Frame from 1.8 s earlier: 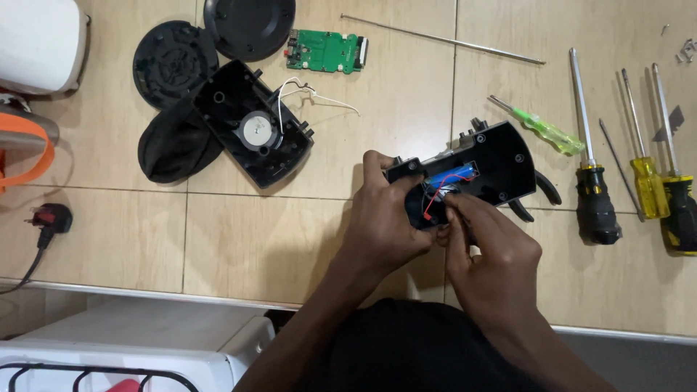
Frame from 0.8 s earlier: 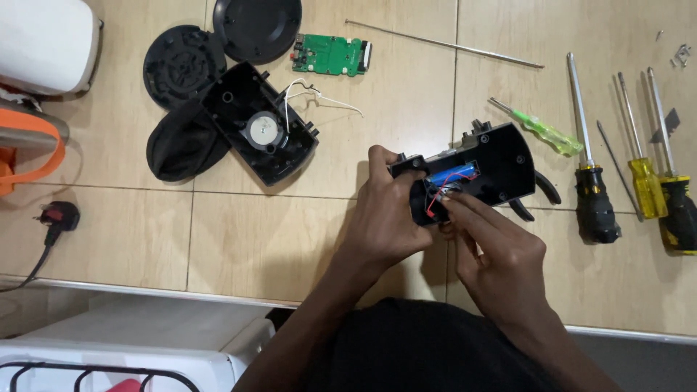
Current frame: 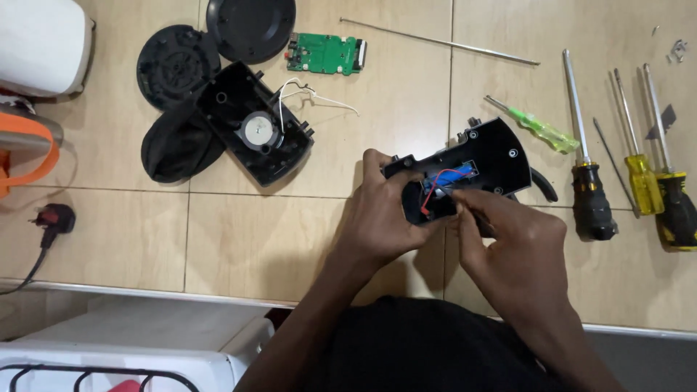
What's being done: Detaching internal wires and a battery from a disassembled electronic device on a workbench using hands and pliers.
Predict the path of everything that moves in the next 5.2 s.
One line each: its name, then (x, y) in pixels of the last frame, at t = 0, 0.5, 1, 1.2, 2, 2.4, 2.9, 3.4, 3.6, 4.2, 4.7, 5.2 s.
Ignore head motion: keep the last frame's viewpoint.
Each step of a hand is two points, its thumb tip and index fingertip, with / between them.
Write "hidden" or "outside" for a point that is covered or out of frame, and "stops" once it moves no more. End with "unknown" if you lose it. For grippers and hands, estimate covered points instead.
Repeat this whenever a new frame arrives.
black plastic casing half with blue battery: (462, 174) (462, 174) (460, 174) (460, 175) (465, 181) (465, 182) (462, 183) (465, 181) (464, 186) (469, 182) (472, 190) (469, 189)
clear-handled screwdriver: (480, 223) (475, 218) (465, 222) (462, 221) (482, 222) (483, 221) (499, 223) (517, 226) (531, 233) (575, 200) (501, 191) (490, 186)
left hand: (456, 218)/(423, 182) (438, 217)/(426, 176) (430, 217)/(422, 176) (430, 217)/(423, 178) (444, 225)/(426, 178) (443, 223)/(429, 178) (441, 223)/(426, 175) (452, 234)/(431, 173) (449, 231)/(433, 175) (464, 235)/(443, 178) (427, 218)/(435, 196) (446, 214)/(449, 179)
right hand: (464, 209)/(455, 195) (458, 207)/(451, 193) (448, 208)/(443, 195) (445, 208)/(440, 197) (470, 217)/(467, 204) (471, 215)/(466, 202) (487, 216)/(478, 203) (519, 225)/(502, 216) (538, 232)/(514, 220) (558, 206)/(536, 186) (497, 208)/(472, 170) (480, 197)/(462, 168)

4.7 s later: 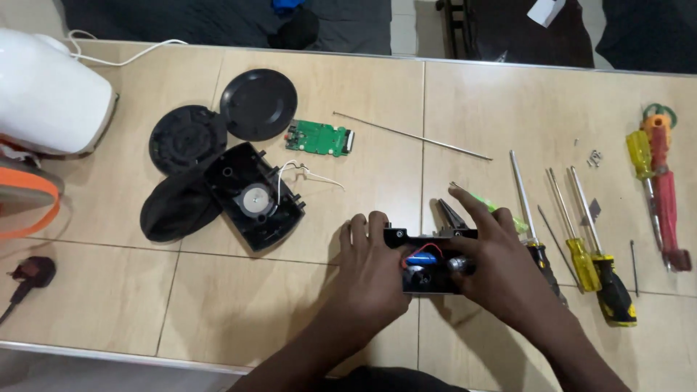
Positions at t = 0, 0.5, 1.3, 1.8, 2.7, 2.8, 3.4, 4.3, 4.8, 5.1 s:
black plastic casing half with blue battery: (436, 261) (434, 260) (432, 254) (430, 255) (423, 255) (423, 252) (422, 253) (422, 253) (420, 247) (424, 263)
clear-handled screwdriver: (460, 264) (452, 258) (518, 216) (509, 218) (499, 226) (498, 225) (494, 222) (498, 239) (497, 243) (433, 261)
left hand: (397, 285)/(405, 265) (415, 282)/(417, 251) (417, 292)/(416, 249) (420, 278)/(418, 253) (418, 265)/(414, 247) (415, 262)/(413, 247) (411, 263)/(412, 267) (414, 275)/(412, 266) (407, 265)/(397, 264) (406, 300)/(399, 246)
right hand: (457, 278)/(436, 244) (444, 268)/(428, 241) (433, 258)/(431, 252) (440, 254)/(429, 249) (434, 261)/(425, 254) (433, 259)/(423, 256) (426, 262)/(421, 258) (429, 256)/(428, 254) (419, 264)/(419, 251) (449, 265)/(427, 249)

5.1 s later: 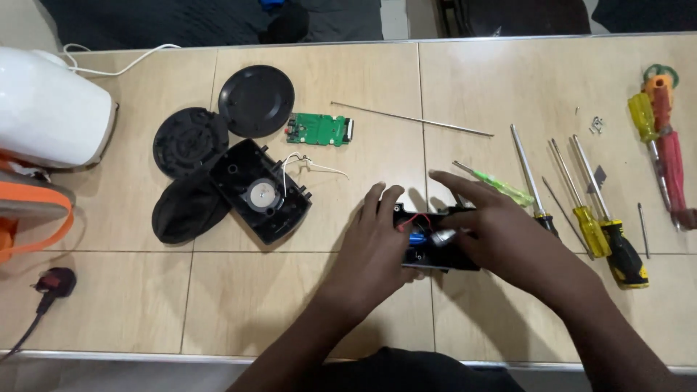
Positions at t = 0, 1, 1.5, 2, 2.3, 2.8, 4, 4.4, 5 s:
black plastic casing half with blue battery: (436, 240) (434, 241) (434, 239) (433, 239) (435, 242) (440, 229) (466, 214) (464, 215) (429, 222)
clear-handled screwdriver: (444, 236) (480, 244) (516, 223) (509, 221) (508, 228) stops
small dark razor blade: (597, 180) (597, 180) (597, 180) (597, 180) (597, 180) (601, 176) (613, 167) (499, 217) (460, 250)
left hand: (421, 277)/(410, 226) (414, 232)/(413, 229) (414, 228)/(411, 224) (429, 263)/(386, 244) (445, 287)/(406, 211) (438, 268)/(405, 188) (501, 261)/(474, 202) (500, 240)/(487, 216) (375, 220)/(371, 200)
right hand: (461, 239)/(438, 225) (477, 267)/(491, 251) (492, 221)/(493, 199) (501, 235)/(513, 214) (578, 219)/(581, 216) (608, 179)/(617, 171) (611, 164)/(617, 151) (520, 219)/(522, 209) (477, 261)/(471, 244)

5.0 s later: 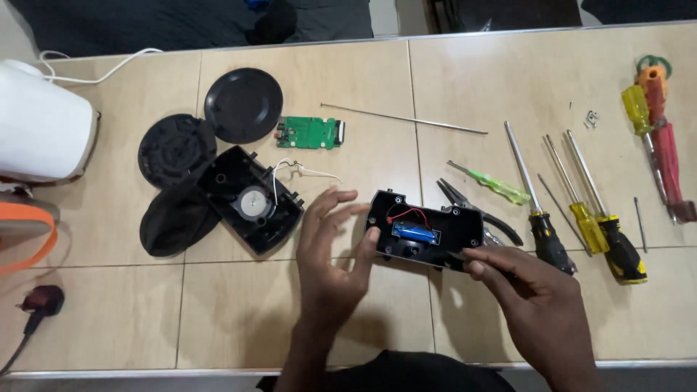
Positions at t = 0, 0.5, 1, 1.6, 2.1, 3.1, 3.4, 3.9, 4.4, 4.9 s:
black plastic casing half with blue battery: (425, 232) (427, 235) (434, 231) (433, 236) (440, 240) (449, 245) (450, 245) (452, 243) (442, 242) (441, 240)
small dark razor blade: (457, 256) (468, 240) (469, 239) (456, 231) (444, 236) (448, 246) (449, 245) (451, 245) (454, 240) (456, 248)
left hand: (369, 231)/(365, 210) (425, 272)/(393, 192) (430, 292)/(419, 228) (412, 274)/(409, 245) (413, 270)/(414, 267) (421, 283)/(420, 273) (423, 277)/(421, 266) (426, 264)/(424, 262) (417, 283)/(414, 260) (414, 279)/(413, 256)
right hand: (475, 268)/(468, 250) (478, 249)/(476, 239) (478, 244)/(475, 235) (464, 240)/(463, 227) (452, 236)/(455, 229) (457, 245)/(463, 240) (453, 243)/(461, 238) (453, 244)/(460, 243) (462, 244)/(466, 241) (473, 248)/(463, 240)

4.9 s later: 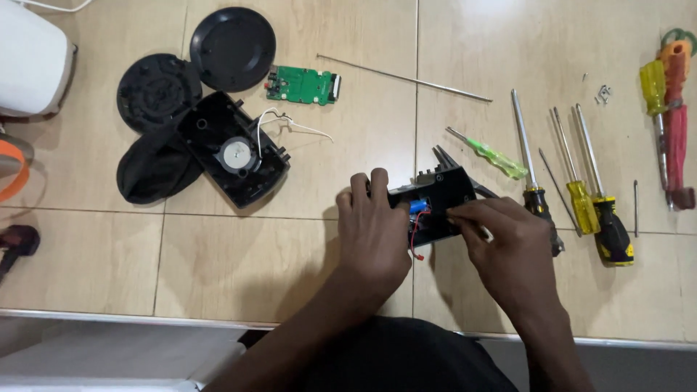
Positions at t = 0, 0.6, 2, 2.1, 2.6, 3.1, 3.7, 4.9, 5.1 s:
left hand: (397, 246)/(398, 222) (401, 241)/(401, 225) (386, 219)/(397, 213) (390, 208)/(396, 213) (389, 203)/(396, 219) (389, 203)/(396, 220) (384, 220)/(392, 226) (381, 215)/(388, 222) (387, 199)/(392, 219)
right hand: (461, 217)/(451, 208) (460, 211)/(444, 213) (458, 202)/(435, 202) (464, 210)/(437, 203) (458, 205)/(441, 202) (452, 205)/(440, 199) (459, 208)/(438, 192) (455, 200)/(440, 196) (462, 204)/(439, 199)

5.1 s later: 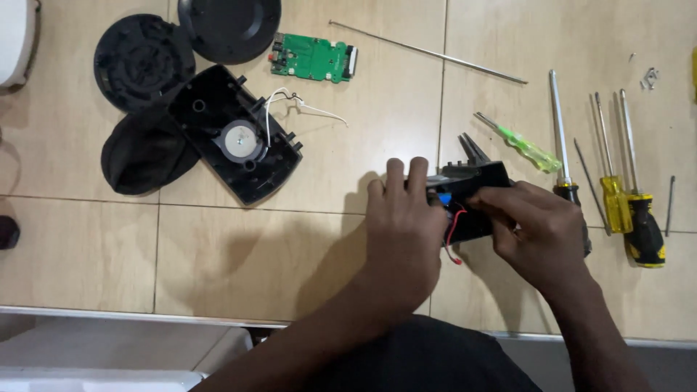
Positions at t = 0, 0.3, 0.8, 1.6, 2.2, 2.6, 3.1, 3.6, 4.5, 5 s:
left hand: (419, 201)/(425, 223) (417, 208)/(425, 230) (418, 223)/(425, 229) (420, 226)/(430, 222) (417, 227)/(428, 218) (418, 220)/(423, 219) (414, 221)/(422, 226) (429, 235)/(427, 215) (440, 246)/(430, 214) (436, 220)/(427, 210)
right hand: (498, 204)/(474, 199) (498, 202)/(477, 193) (499, 206)/(474, 190) (489, 207)/(469, 191) (490, 205)/(464, 212) (494, 214)/(472, 212) (495, 205)/(473, 194) (495, 199)/(474, 187) (493, 197)/(474, 186) (508, 213)/(466, 199)

